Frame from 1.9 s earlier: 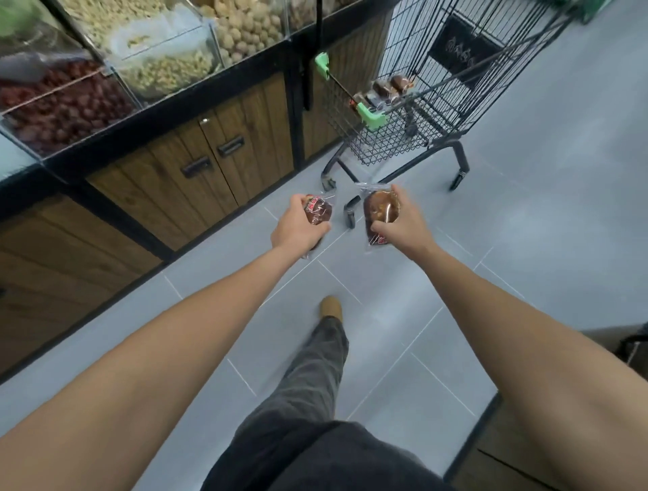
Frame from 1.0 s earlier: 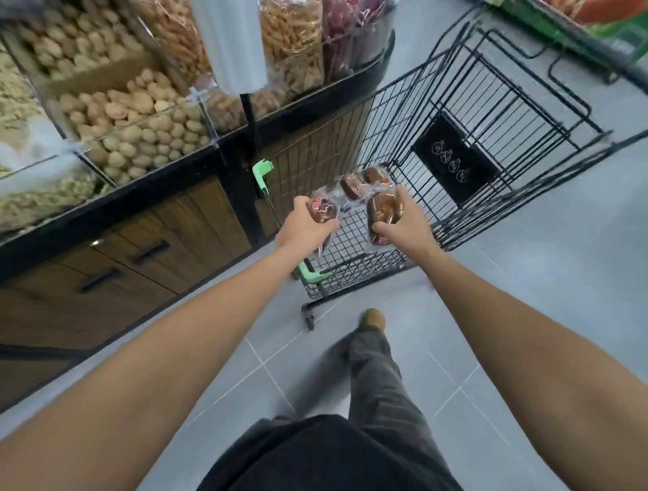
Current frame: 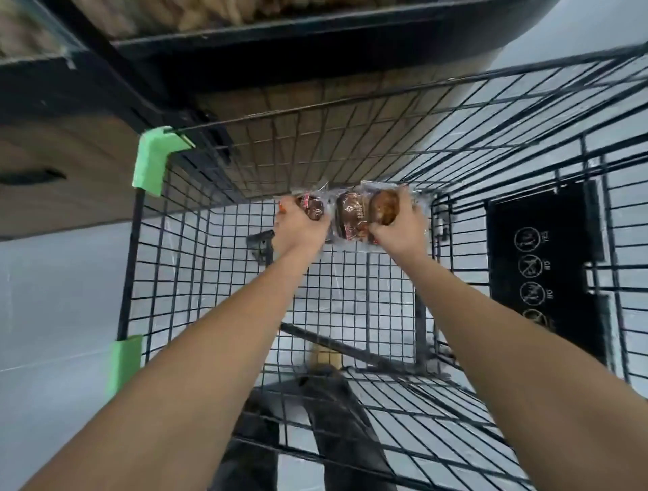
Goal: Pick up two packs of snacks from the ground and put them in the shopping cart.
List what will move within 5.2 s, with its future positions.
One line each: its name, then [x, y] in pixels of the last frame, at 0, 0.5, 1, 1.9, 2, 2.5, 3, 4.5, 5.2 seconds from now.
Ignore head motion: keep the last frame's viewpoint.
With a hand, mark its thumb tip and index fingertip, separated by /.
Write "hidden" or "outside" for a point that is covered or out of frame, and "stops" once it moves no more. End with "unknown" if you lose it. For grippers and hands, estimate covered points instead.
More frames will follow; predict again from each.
left hand: [330, 208]/[296, 205] [328, 208]/[302, 198] [290, 233]/[269, 211] outside outside unknown
right hand: [371, 227]/[399, 186] [369, 213]/[393, 178] [314, 223]/[338, 189] outside outside unknown

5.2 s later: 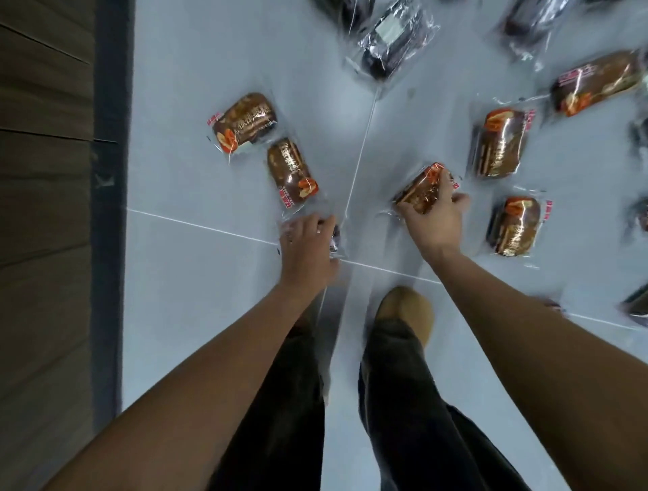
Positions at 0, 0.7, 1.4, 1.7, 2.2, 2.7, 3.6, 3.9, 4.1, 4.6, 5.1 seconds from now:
dark purple wrapped snack cake: [326, 239] [331, 249] hidden hidden hidden hidden hidden hidden outside outside outside
brown wrapped snack cake: [423, 190] [434, 213] hidden hidden hidden hidden hidden hidden outside outside outside
left hand: [335, 255]/[333, 217] [349, 267]/[337, 215] unknown
right hand: [399, 202]/[440, 172] [418, 236]/[448, 191] unknown

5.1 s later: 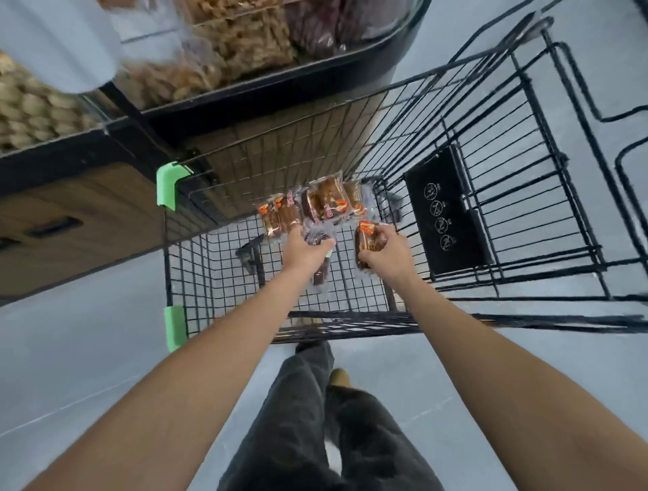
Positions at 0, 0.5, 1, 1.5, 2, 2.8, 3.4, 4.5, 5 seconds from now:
dark purple wrapped snack cake: [319, 253] [332, 252] [338, 245] [342, 245] hidden hidden hidden hidden hidden
brown wrapped snack cake: [370, 241] [365, 236] [364, 238] [363, 229] hidden hidden hidden hidden hidden
left hand: [333, 238]/[305, 228] [343, 235]/[316, 242] [346, 239]/[321, 237] [328, 234]/[305, 218] [236, 342]/[193, 335] outside outside unknown
right hand: [358, 255]/[371, 228] [360, 247]/[370, 228] [360, 246]/[364, 235] [346, 228]/[351, 211] [253, 323]/[239, 287] outside outside unknown

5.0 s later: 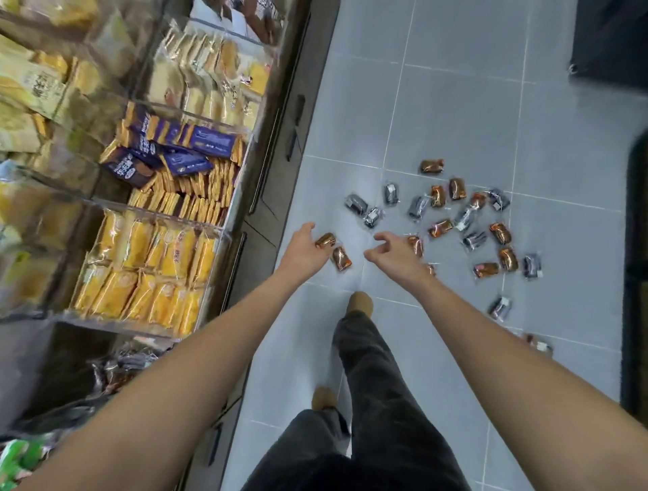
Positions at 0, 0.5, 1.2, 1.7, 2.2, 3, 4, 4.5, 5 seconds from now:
brown wrapped snack cake: [325, 241] [325, 241] [329, 239] [328, 236] [348, 171] [487, 160] outside outside outside
brown wrapped snack cake: [341, 259] [341, 259] [339, 255] [345, 252] [388, 192] [547, 239] outside outside outside
left hand: [334, 244]/[312, 222] [343, 219]/[332, 209] [332, 246]/[323, 233] [333, 239]/[323, 230] [354, 176]/[341, 166] [479, 182]/[490, 150] outside outside outside
right hand: [366, 251]/[372, 237] [353, 227]/[363, 222] [335, 263]/[346, 255] [340, 256]/[352, 254] [379, 196]/[393, 196] [517, 239]/[553, 246] outside outside outside

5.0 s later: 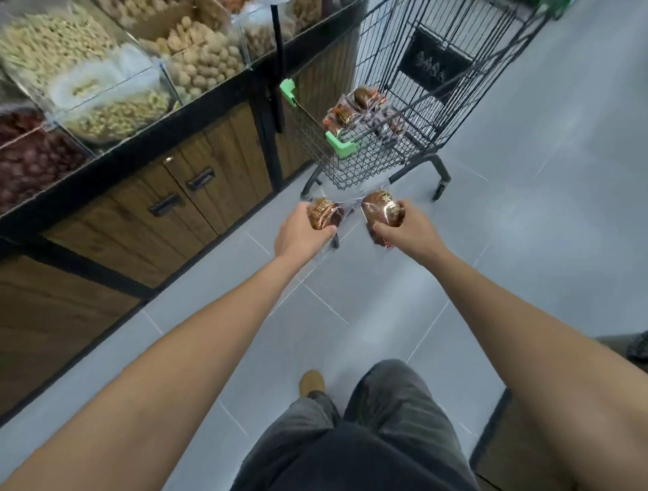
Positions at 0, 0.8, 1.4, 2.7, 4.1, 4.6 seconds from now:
brown wrapped snack cake: [325, 214] [402, 70] [385, 73] [375, 103] hidden hidden
brown wrapped snack cake: [382, 213] [448, 66] [418, 62] [399, 95] hidden hidden
left hand: [338, 225]/[317, 207] [415, 73]/[392, 70] [395, 71]/[379, 76] [380, 107]/[381, 103] [334, 341]/[313, 377] outside
right hand: [372, 225]/[386, 210] [446, 74]/[449, 69] [416, 65]/[420, 65] [395, 100]/[396, 101] [311, 305]/[288, 311] outside

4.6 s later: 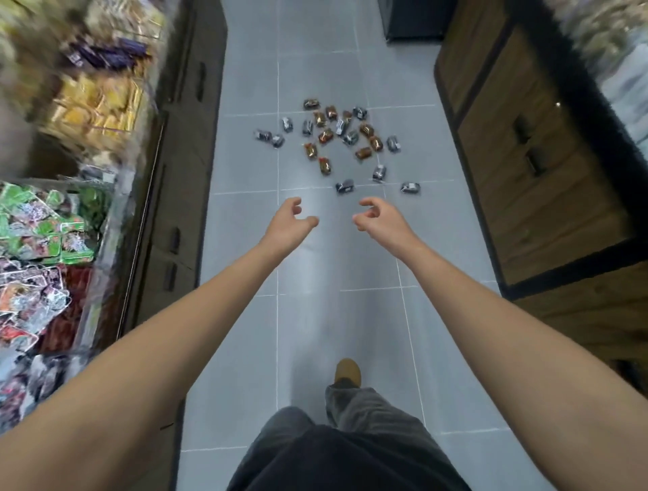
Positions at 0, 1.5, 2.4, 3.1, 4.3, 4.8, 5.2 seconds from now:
brown wrapped snack cake: [311, 151] [311, 151] [311, 151] [312, 148] [352, 83] [391, 178] [455, 300]
brown wrapped snack cake: [325, 165] [325, 165] [325, 163] [328, 177] [369, 152] [394, 260] [424, 391]
left hand: [316, 214]/[300, 197] [292, 38]/[286, 42] [306, 137]/[315, 132] [310, 150]/[316, 145] [345, 84]/[360, 79] [377, 180]/[401, 174] [438, 302]/[468, 300]
right hand: [354, 217]/[357, 205] [313, 43]/[320, 47] [318, 142]/[327, 143] [321, 158]/[333, 158] [349, 104]/[366, 117] [368, 206]/[386, 228] [408, 334]/[423, 365]

